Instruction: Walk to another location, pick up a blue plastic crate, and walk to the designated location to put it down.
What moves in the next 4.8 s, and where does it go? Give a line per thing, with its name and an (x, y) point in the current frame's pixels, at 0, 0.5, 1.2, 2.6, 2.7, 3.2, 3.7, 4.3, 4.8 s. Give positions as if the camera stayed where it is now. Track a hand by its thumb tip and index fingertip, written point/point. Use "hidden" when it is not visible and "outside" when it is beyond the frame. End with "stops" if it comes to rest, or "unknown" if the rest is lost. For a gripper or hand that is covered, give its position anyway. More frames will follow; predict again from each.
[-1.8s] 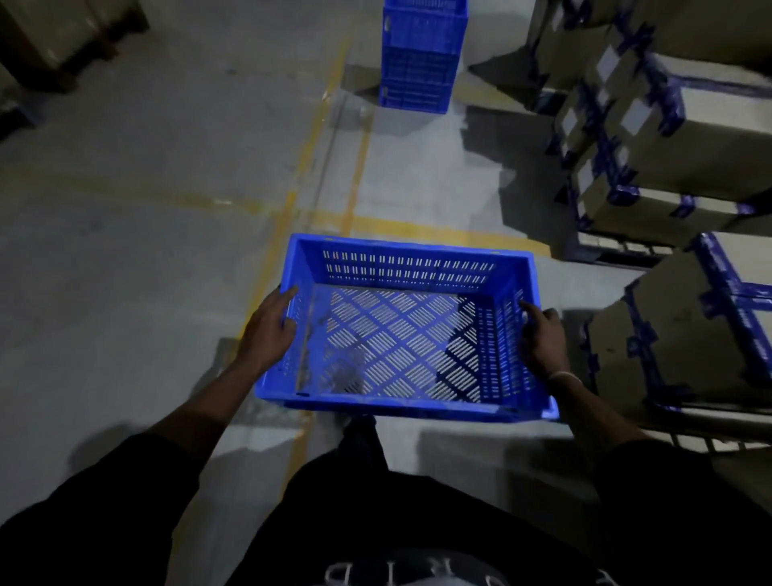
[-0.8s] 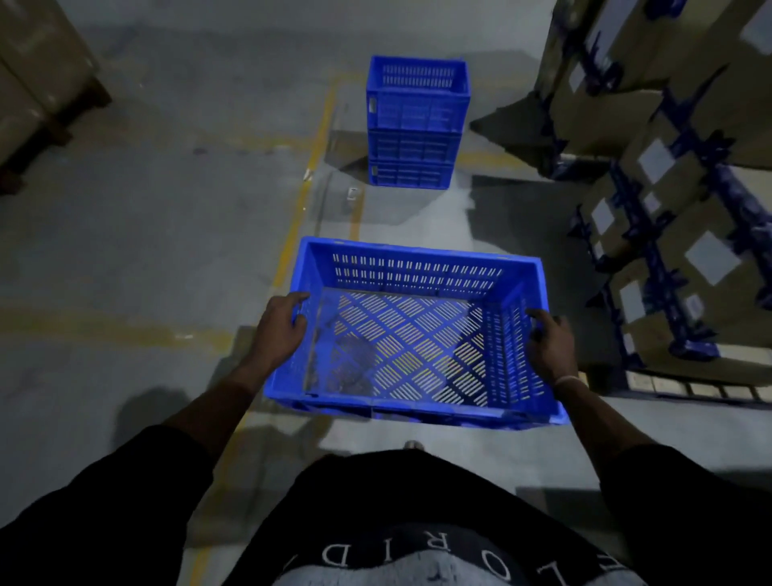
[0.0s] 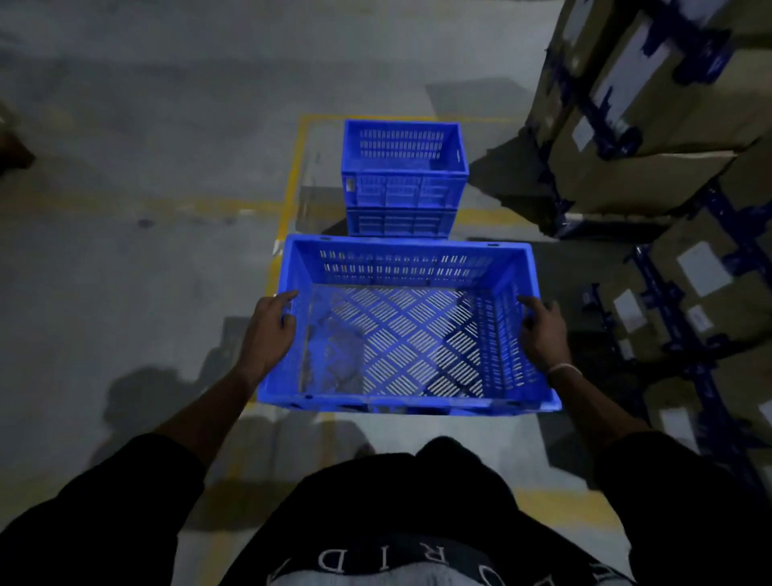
blue plastic crate with lattice bottom: (408, 326) (411, 192) (416, 94) (410, 87) stops
left hand: (285, 319)/(293, 294) (315, 197)/(320, 184) (340, 117)/(341, 97) (361, 119)/(351, 93) (361, 118)/(351, 93) (378, 124)/(365, 107) (430, 118)/(427, 101) (457, 134)/(473, 121) (483, 193)/(512, 189)
right hand: (531, 335)/(521, 305) (502, 207)/(496, 188) (483, 109)/(491, 88) (461, 113)/(469, 90) (460, 110)/(468, 89) (459, 125)/(474, 123) (483, 144)/(502, 138) (497, 169)/(524, 182) (487, 258)/(508, 288)

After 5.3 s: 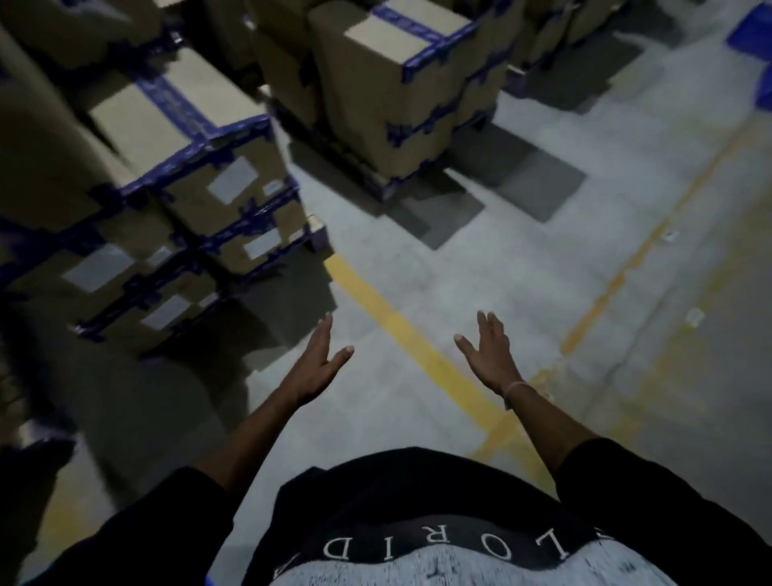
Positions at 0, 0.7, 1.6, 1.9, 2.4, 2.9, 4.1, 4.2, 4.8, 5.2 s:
left hand: (351, 346)/(329, 311) (519, 192)/(507, 175) (700, 82)/(694, 71) (737, 56)/(726, 48) outside outside outside outside outside outside
right hand: (458, 336)/(482, 314) (599, 241)/(624, 240) (763, 135)/outside outside outside outside outside outside outside outside

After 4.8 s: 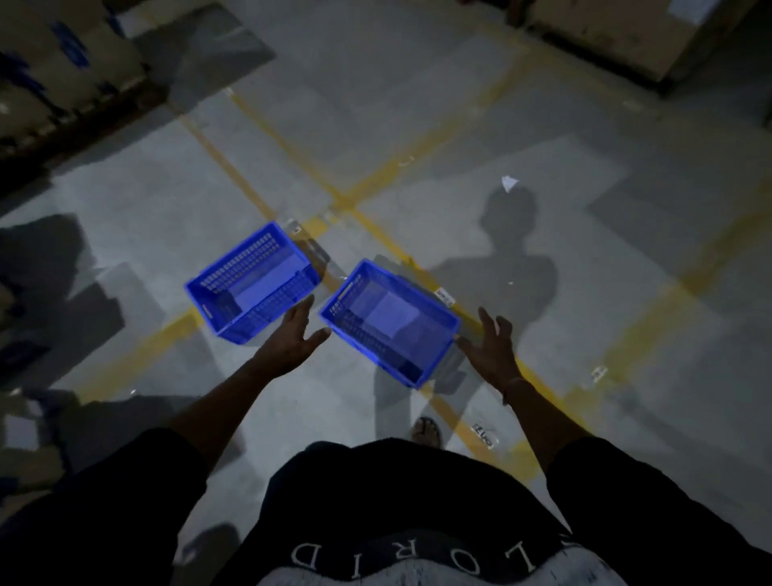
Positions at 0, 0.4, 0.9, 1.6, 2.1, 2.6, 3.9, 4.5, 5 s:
blue plastic crate with solid bottom: (390, 321) (390, 321) (390, 321) (391, 323) (393, 321) (388, 304) (505, 583) outside outside
left hand: (330, 330)/(311, 297) (328, 270)/(330, 240) (324, 274)/(333, 255) (352, 292)/(354, 281) (344, 284)/(353, 272) (338, 245)/(355, 228) (544, 429)/(598, 451) outside outside
right hand: (456, 340)/(482, 313) (430, 315)/(463, 295) (401, 325)/(429, 317) (426, 352)/(439, 342) (431, 354)/(442, 342) (432, 361)/(449, 349) outside outside outside

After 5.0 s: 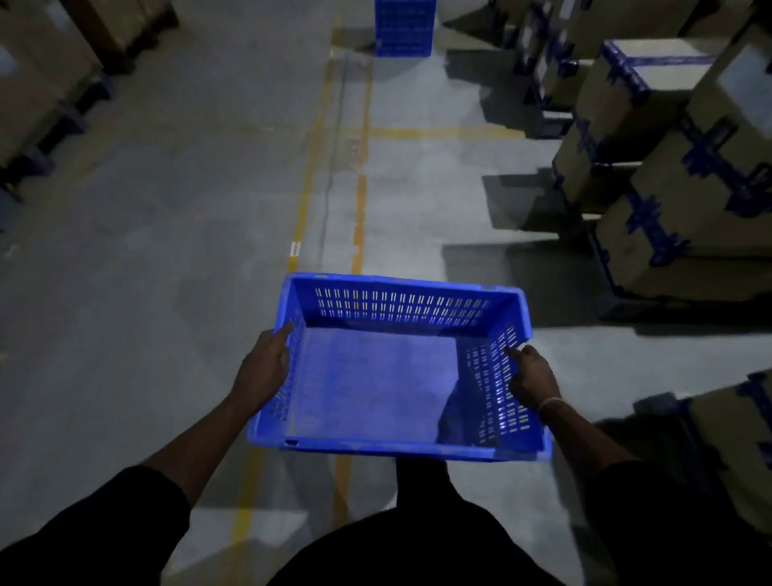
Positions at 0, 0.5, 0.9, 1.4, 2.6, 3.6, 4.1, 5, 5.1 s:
blue plastic crate with solid bottom: (402, 367) (419, 230) (410, 163) (406, 100) outside outside outside stops
left hand: (284, 350)/(287, 323) (329, 203)/(330, 185) (334, 138)/(336, 122) (340, 72)/(343, 58) outside outside outside outside outside
right hand: (512, 383)/(505, 356) (512, 224)/(507, 211) (486, 155)/(482, 148) (468, 86)/(465, 80) outside outside outside stops

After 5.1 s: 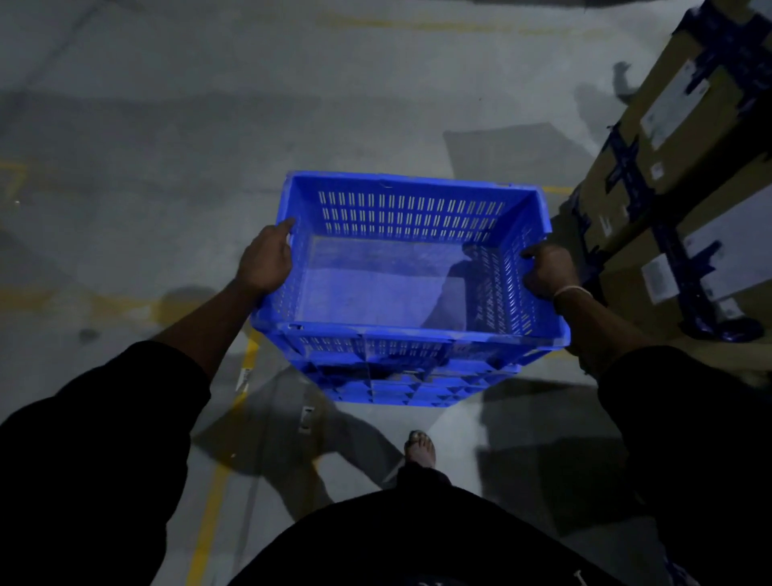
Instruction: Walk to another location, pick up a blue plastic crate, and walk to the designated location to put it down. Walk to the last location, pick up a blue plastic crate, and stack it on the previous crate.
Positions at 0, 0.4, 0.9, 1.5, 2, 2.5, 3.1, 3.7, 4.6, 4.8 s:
left hand: (285, 248)/(287, 221) (299, 270)/(286, 231) (311, 288)/(293, 231) (316, 296)/(301, 238) (323, 300)/(299, 255) (299, 371)/(268, 331) outside outside unknown
right hand: (526, 278)/(526, 256) (527, 290)/(529, 259) (535, 298)/(530, 265) (532, 302)/(538, 260) (515, 299)/(546, 274) (460, 327)/(465, 292) (284, 500)/(263, 443) outside unknown

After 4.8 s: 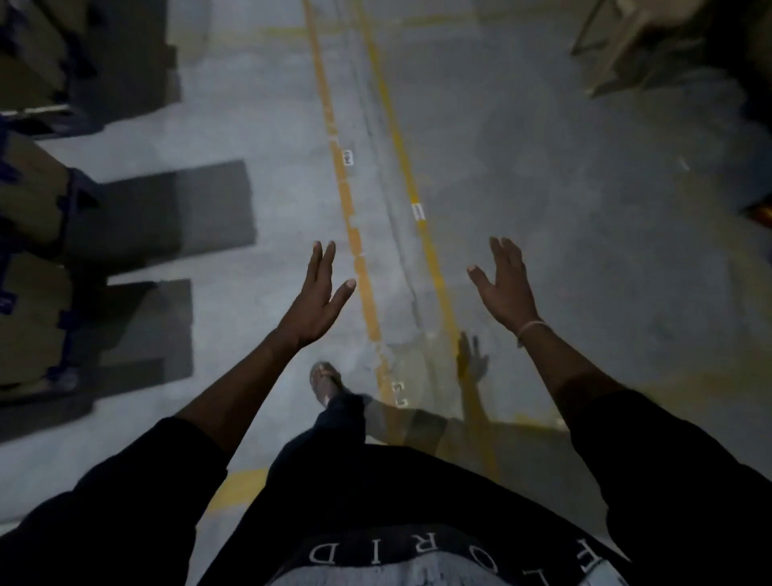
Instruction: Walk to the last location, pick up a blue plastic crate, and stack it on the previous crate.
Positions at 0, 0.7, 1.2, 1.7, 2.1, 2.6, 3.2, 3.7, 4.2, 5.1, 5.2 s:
left hand: (353, 282)/(332, 244) (263, 87)/(245, 64) outside outside outside outside outside outside outside outside outside
right hand: (472, 267)/(493, 242) (358, 82)/(376, 66) outside outside outside outside outside outside outside outside outside

